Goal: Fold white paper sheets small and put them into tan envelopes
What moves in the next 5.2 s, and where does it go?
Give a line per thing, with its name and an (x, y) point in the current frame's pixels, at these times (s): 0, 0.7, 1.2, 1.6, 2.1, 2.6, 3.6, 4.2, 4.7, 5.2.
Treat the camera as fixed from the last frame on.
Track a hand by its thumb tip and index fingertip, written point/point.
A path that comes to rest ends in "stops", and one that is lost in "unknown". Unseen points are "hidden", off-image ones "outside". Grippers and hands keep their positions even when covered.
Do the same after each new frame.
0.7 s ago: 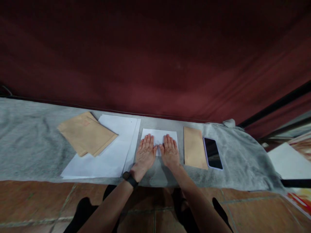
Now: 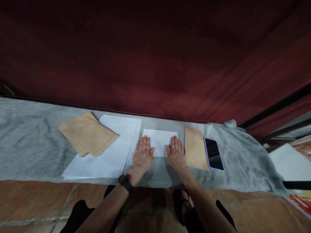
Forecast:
left hand: (152, 149)/(148, 139) (158, 147)/(160, 137) (155, 143)/(153, 134) (153, 143)/(149, 134) (156, 155)/(157, 143) (157, 162)/(153, 147) (158, 149)/(160, 139) (155, 142)/(154, 133) (149, 141)/(146, 133) (148, 138)/(144, 130)
right hand: (168, 147)/(173, 138) (161, 142)/(161, 136) (163, 141)/(166, 133) (168, 141)/(173, 134) (161, 151)/(162, 140) (163, 156)/(167, 145) (162, 146)/(162, 138) (162, 141)/(165, 133) (166, 142)/(173, 135) (149, 157)/(155, 140)

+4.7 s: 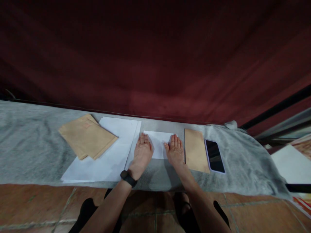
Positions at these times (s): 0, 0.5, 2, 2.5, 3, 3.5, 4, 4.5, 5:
left hand: (149, 143)/(146, 135) (148, 141)/(143, 132) (143, 147)/(145, 133) (150, 148)/(151, 138) (157, 160)/(160, 147) (155, 157)/(151, 144) (153, 154)/(149, 143) (160, 149)/(162, 139) (155, 146)/(152, 137)
right hand: (166, 144)/(173, 136) (149, 160)/(155, 142) unknown

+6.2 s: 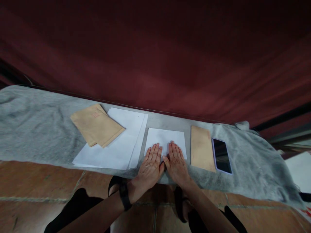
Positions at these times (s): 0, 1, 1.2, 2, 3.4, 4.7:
left hand: (161, 163)/(162, 148) (169, 173)/(167, 154) (169, 172)/(166, 154) (169, 171)/(167, 155) (162, 142)/(163, 133) (160, 154)/(158, 141)
right hand: (164, 158)/(169, 144) (173, 156)/(178, 144) (170, 155)/(172, 143) (163, 151)/(162, 142) (168, 143)/(171, 134) (169, 153)/(177, 143)

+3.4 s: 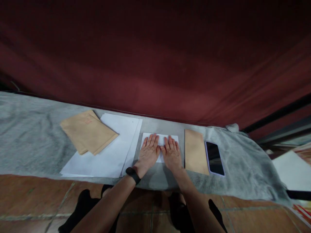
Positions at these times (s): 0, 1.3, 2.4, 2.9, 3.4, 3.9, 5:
left hand: (157, 147)/(158, 137) (155, 160)/(152, 146) (164, 175)/(163, 158) (161, 168)/(155, 151) (155, 151)/(153, 141) (158, 147)/(160, 138) (157, 150)/(154, 139)
right hand: (163, 147)/(166, 139) (163, 158)/(171, 147) (163, 161)/(166, 148) (165, 159)/(170, 147) (167, 150)/(171, 141) (160, 144)/(162, 138) (166, 148)/(173, 139)

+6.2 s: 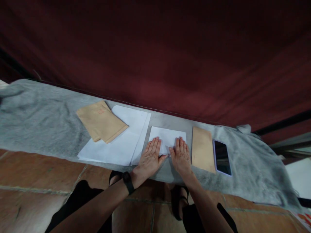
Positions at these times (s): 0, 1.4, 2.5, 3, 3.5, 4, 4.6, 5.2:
left hand: (165, 156)/(161, 141) (164, 139)/(164, 130) (162, 146)/(161, 135) (161, 158)/(165, 146) (164, 159)/(157, 143) (165, 155)/(165, 142) (164, 144)/(167, 135) (165, 139)/(167, 131)
right hand: (171, 150)/(177, 139) (170, 139)/(174, 132) (171, 146)/(177, 137) (165, 157)/(170, 145) (168, 157)/(177, 146) (172, 154)/(175, 142) (169, 140)/(168, 134) (168, 138)/(170, 131)

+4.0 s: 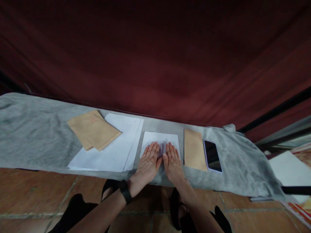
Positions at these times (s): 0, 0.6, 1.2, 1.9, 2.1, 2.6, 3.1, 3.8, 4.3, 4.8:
folded white paper sheet: (160, 146) (160, 146) (160, 146) (160, 146) (160, 146) (161, 144) (175, 133) (160, 148) stops
left hand: (159, 158)/(158, 146) (158, 148)/(159, 139) (158, 143)/(160, 135) (155, 143)/(151, 135) (153, 143)/(149, 134) (148, 140)/(145, 132) (158, 142)/(159, 139) (146, 146)/(144, 131) (146, 147)/(150, 138) (146, 146)/(150, 135)
right hand: (165, 156)/(167, 145) (162, 144)/(161, 138) (161, 141)/(162, 135) (166, 145)/(172, 137) (166, 146)/(173, 138) (153, 155)/(159, 140) (185, 137)/(178, 132) (177, 152)/(178, 142) (176, 153)/(176, 146) (163, 149)/(163, 141)

